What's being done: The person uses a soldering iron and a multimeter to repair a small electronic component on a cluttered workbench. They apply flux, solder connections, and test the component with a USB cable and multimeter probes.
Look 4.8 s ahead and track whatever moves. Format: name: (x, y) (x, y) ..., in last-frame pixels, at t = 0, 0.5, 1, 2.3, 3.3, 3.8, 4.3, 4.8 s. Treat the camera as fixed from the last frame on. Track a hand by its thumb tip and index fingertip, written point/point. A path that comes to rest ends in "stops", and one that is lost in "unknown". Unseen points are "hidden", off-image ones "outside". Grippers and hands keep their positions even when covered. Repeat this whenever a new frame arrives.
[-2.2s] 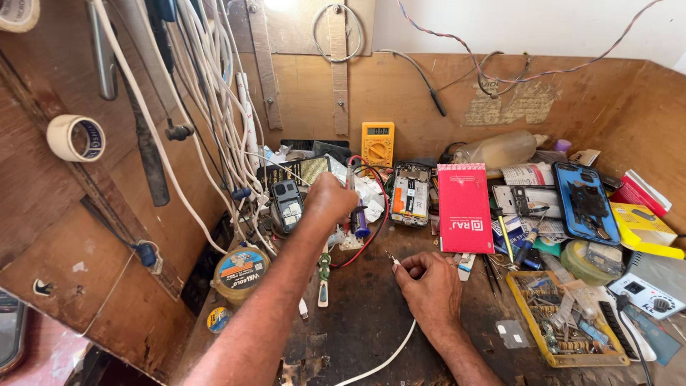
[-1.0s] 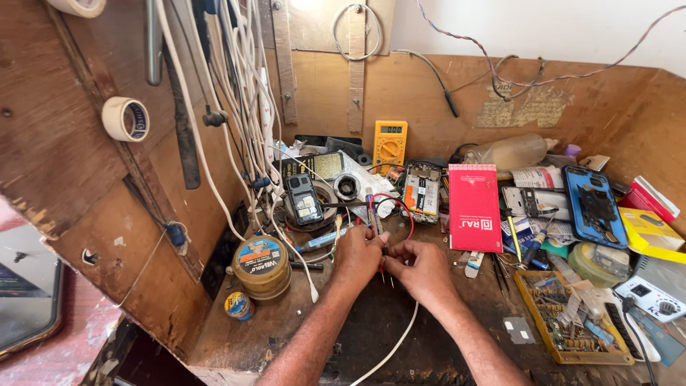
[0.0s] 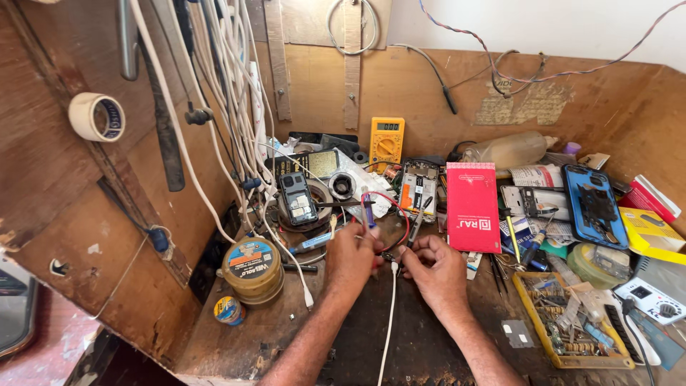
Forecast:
red multimeter probe: (367, 244) (360, 236) (354, 235) (368, 221) (374, 224) stops
black multimeter probe: (416, 228) (411, 234) (398, 254) (411, 236) (408, 245) (444, 230) (429, 214) (432, 213)
white USB cable: (390, 322) (390, 322) (390, 322) (408, 320) (406, 322) (409, 246) stops
small circuit board: (391, 257) hidden hidden (407, 247) hidden hidden hidden (402, 246)
left hand: (376, 229)/(375, 238) (369, 246)/(364, 235) (365, 242)/(362, 233) (385, 225)/(378, 222) (386, 229)/(378, 224) stops
right hand: (403, 249)/(409, 251) (402, 251)/(411, 253) (395, 281)/(392, 280) (405, 260)/(418, 262) (400, 259)/(421, 267) (454, 225)/(437, 233) (422, 220)/(421, 225) (424, 222)/(421, 226)

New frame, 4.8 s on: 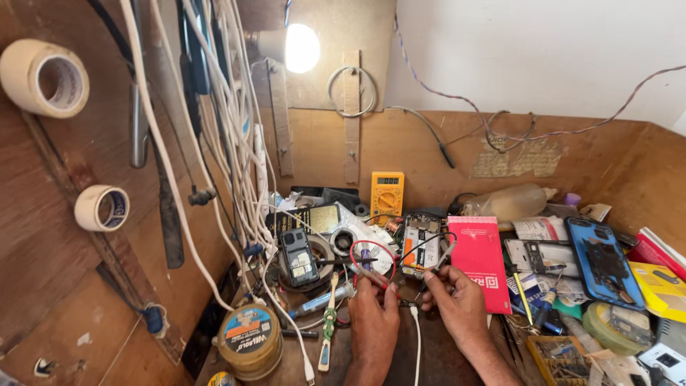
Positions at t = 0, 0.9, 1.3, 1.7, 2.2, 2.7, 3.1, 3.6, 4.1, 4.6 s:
right hand: (429, 275)/(426, 279) (424, 278)/(425, 283) (423, 279)/(423, 283) (424, 278)/(423, 281) (423, 280)/(424, 283) (416, 280)/(419, 284) (421, 279)/(421, 284) stops

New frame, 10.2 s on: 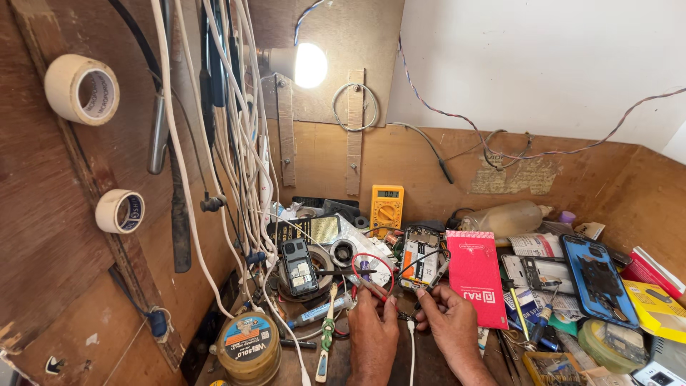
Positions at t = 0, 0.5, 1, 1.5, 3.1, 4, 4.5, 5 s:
red multimeter probe: (378, 292) (378, 291) (377, 291) (377, 289) hidden (383, 309) stops
black multimeter probe: (437, 277) (438, 277) (438, 276) (399, 286) hidden (383, 299) stops
white USB cable: (413, 354) (413, 354) (413, 354) (413, 354) outside outside outside outside
small circuit board: (405, 316) (405, 316) (405, 316) hidden hidden (392, 321) (398, 313) (404, 315)
left hand: (391, 300)/(384, 295) (391, 301)/(384, 295) (391, 300)/(385, 297) (391, 293)/(383, 292) (409, 280)/(391, 274) (405, 301)/(404, 305) (405, 302)/(406, 313) (401, 303)/(404, 306)
right hand: (420, 293)/(419, 302) (420, 292)/(419, 301) (420, 292)/(419, 299) (402, 302)/(403, 294) (413, 323)/(422, 332) (397, 326)/(406, 333) (403, 322)/(411, 333) (415, 324)/(417, 333)

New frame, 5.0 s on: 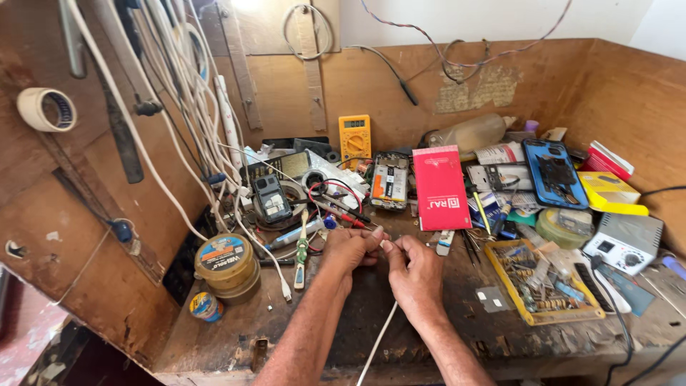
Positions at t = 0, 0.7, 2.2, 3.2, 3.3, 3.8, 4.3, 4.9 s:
white USB cable: (382, 332) (386, 327) (314, 290) (340, 259) stops
amber flux jar: (228, 268) (228, 268) (228, 268) hidden hidden (297, 225) (390, 256) (390, 257)
flux jar lid with blue and orange label: (223, 254) (223, 254) (223, 254) hidden hidden (295, 215) (390, 245) (390, 248)
blue-handled metal-tipped tool: (501, 220) (501, 220) (501, 220) (501, 220) (501, 220) (501, 220) (501, 220) (467, 225)
left hand: (377, 227)/(381, 230) (370, 230)/(365, 229) (314, 215)/(320, 191) (264, 271)/(236, 222) (255, 279)/(234, 229) (315, 255)/(288, 196) (408, 271)/(368, 223) (408, 276)/(373, 230)
right hand: (392, 243)/(395, 252) (408, 234)/(403, 247) (407, 234)/(399, 245) (409, 232)/(400, 243) (410, 233)/(400, 244) (411, 234)/(402, 245) (439, 232)/(434, 238) (503, 216)/(520, 230)

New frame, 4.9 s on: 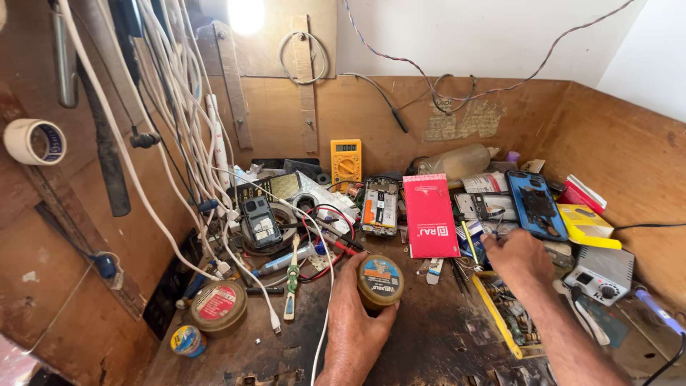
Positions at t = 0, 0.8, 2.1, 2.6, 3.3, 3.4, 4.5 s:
flux jar lid with blue and orange label: (379, 277) (383, 277) (495, 240) stops
blue-handled metal-tipped tool: (454, 250) (401, 261) (427, 290) (410, 293) (417, 295) (424, 292) (427, 306)
right hand: (485, 241)/(500, 255) (370, 307)/(394, 269) (412, 286)/(414, 276) (397, 289)/(401, 281) (403, 291)/(402, 281) (412, 294)/(411, 284) (417, 304)/(416, 292)

